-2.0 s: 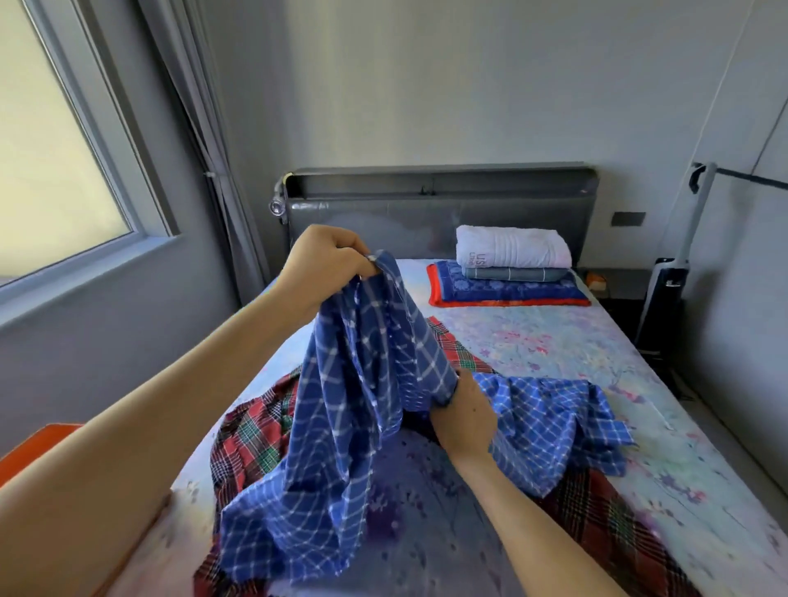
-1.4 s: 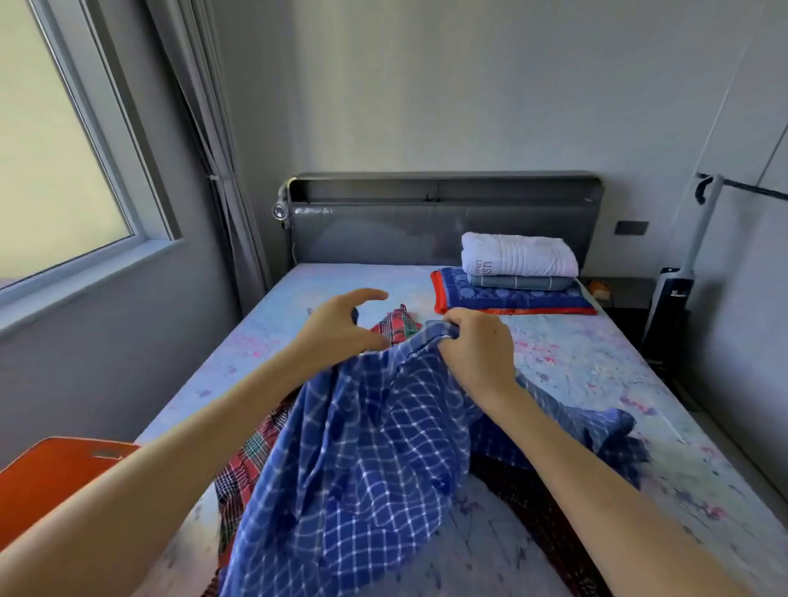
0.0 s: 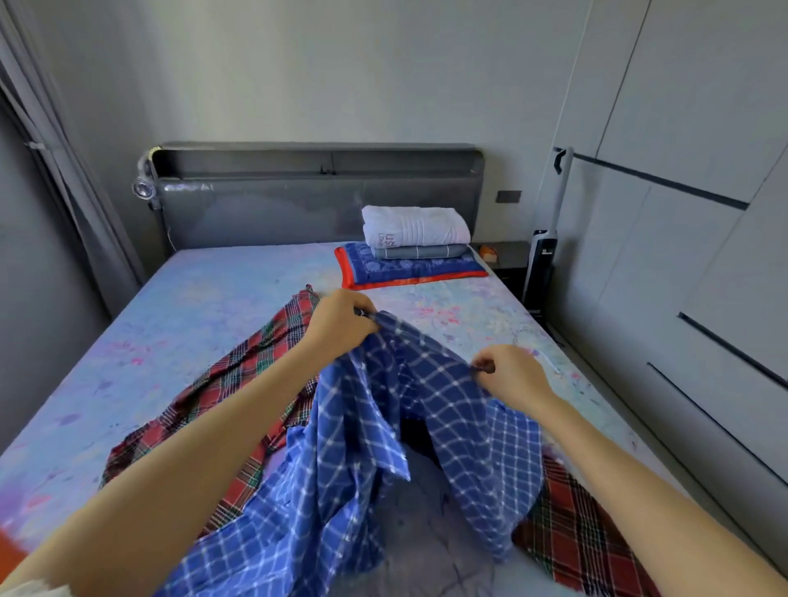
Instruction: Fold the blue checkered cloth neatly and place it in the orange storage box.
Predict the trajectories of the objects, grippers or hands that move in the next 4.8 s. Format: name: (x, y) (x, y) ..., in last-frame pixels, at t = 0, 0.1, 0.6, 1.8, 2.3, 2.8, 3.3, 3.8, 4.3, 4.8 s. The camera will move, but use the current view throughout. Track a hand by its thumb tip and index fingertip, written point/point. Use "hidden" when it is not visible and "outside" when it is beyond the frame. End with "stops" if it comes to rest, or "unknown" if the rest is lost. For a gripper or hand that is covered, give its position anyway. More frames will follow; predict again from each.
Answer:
blue checkered cloth: (363, 431) (364, 430) (376, 451) (338, 505) (322, 483) (332, 465) (339, 466) (324, 501) (314, 520) (336, 520)
left hand: (370, 320)/(377, 318) (362, 316)/(368, 311) (449, 351)/(444, 344) (357, 399)/(361, 360) (226, 404)/(229, 400) (222, 403)/(212, 416) (263, 353)/(281, 351) (351, 379)/(333, 402) (226, 473)/(199, 480) outside
right hand: (472, 369)/(471, 374) (484, 395)/(487, 401) (450, 346)/(450, 354) (343, 392)/(336, 396) (367, 345)/(374, 369) (432, 325)/(441, 326) (403, 336)/(395, 334) (355, 338)/(348, 349) (329, 532)/(354, 517) (439, 555)/(450, 557)

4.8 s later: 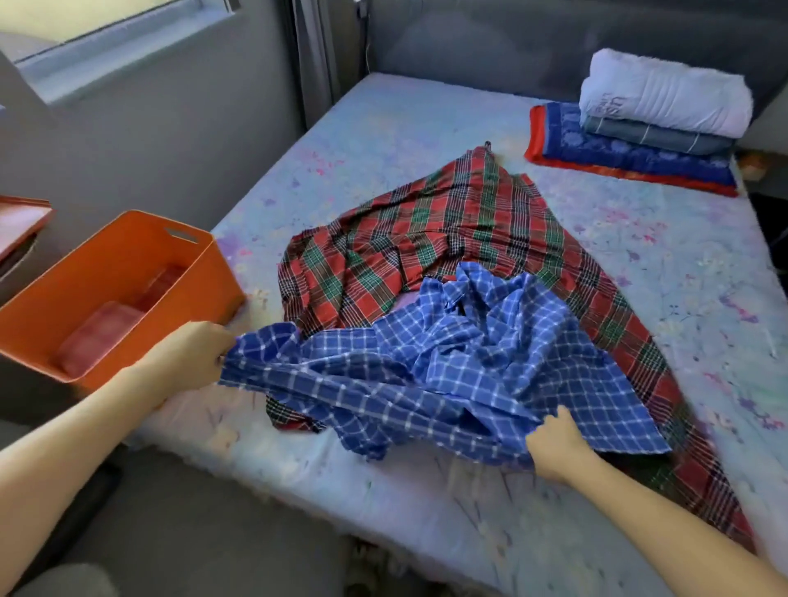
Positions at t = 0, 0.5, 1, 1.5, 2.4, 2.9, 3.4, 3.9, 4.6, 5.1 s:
blue checkered cloth: (456, 369) (454, 370) (439, 358) (471, 270) (487, 357) (479, 349) (465, 319) (465, 324) (450, 335) (451, 316)
left hand: (223, 360)/(225, 363) (271, 381)/(271, 387) (277, 392)/(276, 398) (350, 54)/(346, 74) (363, 308)/(367, 315) (367, 292)/(370, 298) (331, 278)/(325, 290) (280, 285)/(284, 287) (261, 279)/(263, 282) (229, 263)/(231, 265)
right hand: (538, 449)/(549, 457) (454, 406)/(468, 416) (459, 385)/(454, 387) outside (558, 427)/(568, 440) (467, 321)/(468, 302) (471, 289)/(464, 297) (445, 387)/(440, 376) (390, 414)/(408, 417) (444, 352)/(444, 355)

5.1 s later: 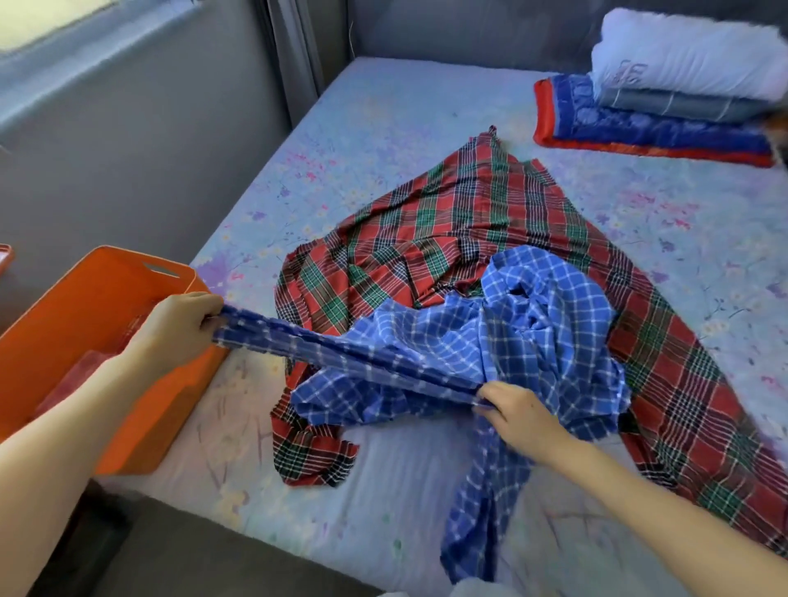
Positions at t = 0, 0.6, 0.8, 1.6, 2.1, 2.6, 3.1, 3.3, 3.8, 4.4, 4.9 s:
blue checkered cloth: (486, 363) (502, 185) (527, 255) (677, 449) outside outside (725, 437) (720, 411) (650, 398) (602, 365) (588, 305)
left hand: (211, 319)/(213, 323) outside outside outside unknown
right hand: (479, 404)/(480, 407) outside outside outside unknown

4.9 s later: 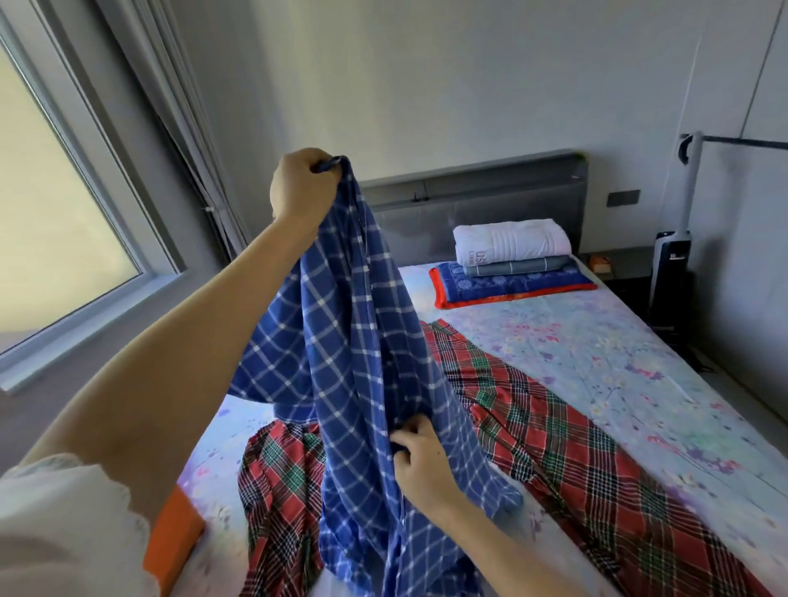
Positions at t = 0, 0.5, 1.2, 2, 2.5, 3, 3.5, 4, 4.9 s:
blue checkered cloth: (363, 388) (362, 386) (425, 369) (449, 322) (446, 317) (440, 154) (441, 246) (438, 400) (473, 557)
left hand: (335, 165)/(343, 171) (321, 167)/(339, 163) (298, 247)/(298, 258) (303, 233)/(294, 228) (335, 220)/(330, 224) (276, 27)/(281, 4) (285, 190)/(288, 185) (282, 375)/(296, 377) outside
right hand: (397, 440)/(381, 439) (365, 451)/(377, 463) (603, 205)/(599, 215) (620, 126)/(615, 135) (555, 226)/(553, 229) outside (594, 155)/(586, 161) (609, 413)/(622, 421) outside

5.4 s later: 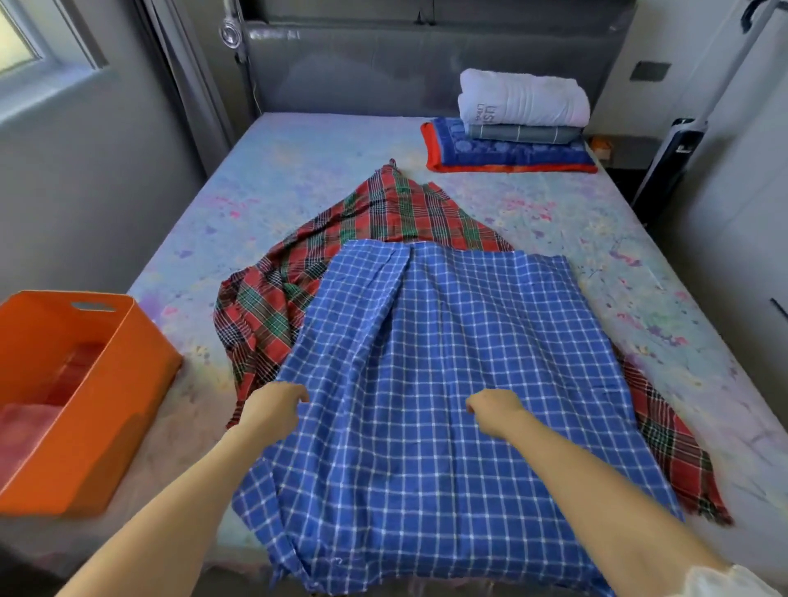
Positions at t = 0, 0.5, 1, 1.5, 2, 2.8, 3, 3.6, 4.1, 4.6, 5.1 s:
blue checkered cloth: (443, 400) (443, 400) (461, 363) (455, 359) (462, 354) (474, 362) (462, 353) (423, 307) (414, 293) (413, 294) (415, 307)
left hand: (286, 399)/(306, 391) (294, 294)/(299, 294) (341, 260)/(333, 258) (376, 261)/(382, 262) (374, 252)/(373, 257) (375, 267)/(371, 267) (352, 254)/(353, 250) (330, 197)/(329, 200) (324, 194)/(331, 195) (321, 184)/(327, 192) (328, 186)/(331, 203)
right hand: (494, 411)/(478, 410) (402, 307)/(405, 304) (407, 302)/(418, 280) (400, 273)/(414, 279) (439, 256)/(440, 259) (426, 263)/(423, 261) (409, 249)/(412, 228) (350, 209)/(342, 209) (323, 191)/(328, 196) (322, 198)/(335, 191) (327, 201)/(335, 200)

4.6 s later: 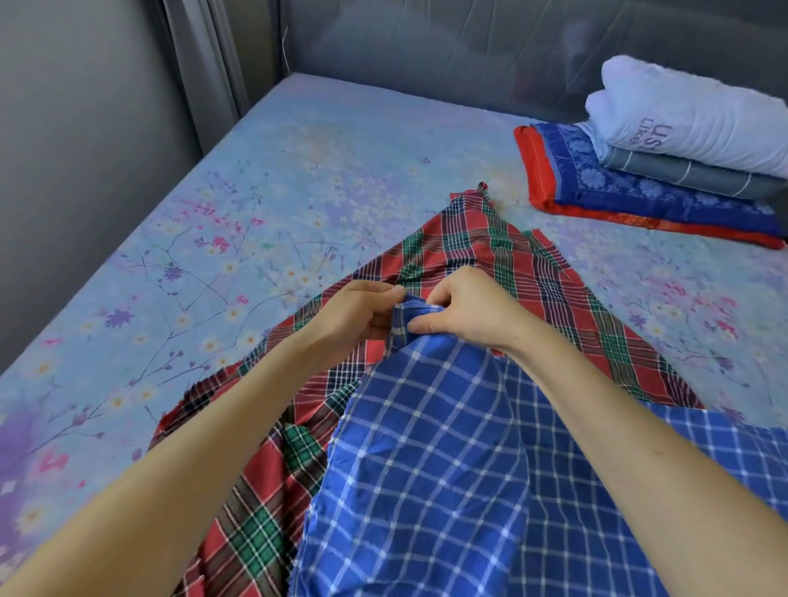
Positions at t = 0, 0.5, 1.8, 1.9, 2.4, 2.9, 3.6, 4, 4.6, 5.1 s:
blue checkered cloth: (536, 499) (547, 568) outside outside outside outside outside outside outside outside
left hand: (406, 285)/(421, 310) (438, 321)/(433, 355) outside outside outside outside outside outside outside outside
right hand: (406, 327)/(448, 330) (425, 353)/(445, 351) (594, 453)/(597, 459) (590, 458)/(594, 468) (570, 460)/(574, 472) (532, 462)/(532, 461) (531, 595)/(533, 583) outside outside outside

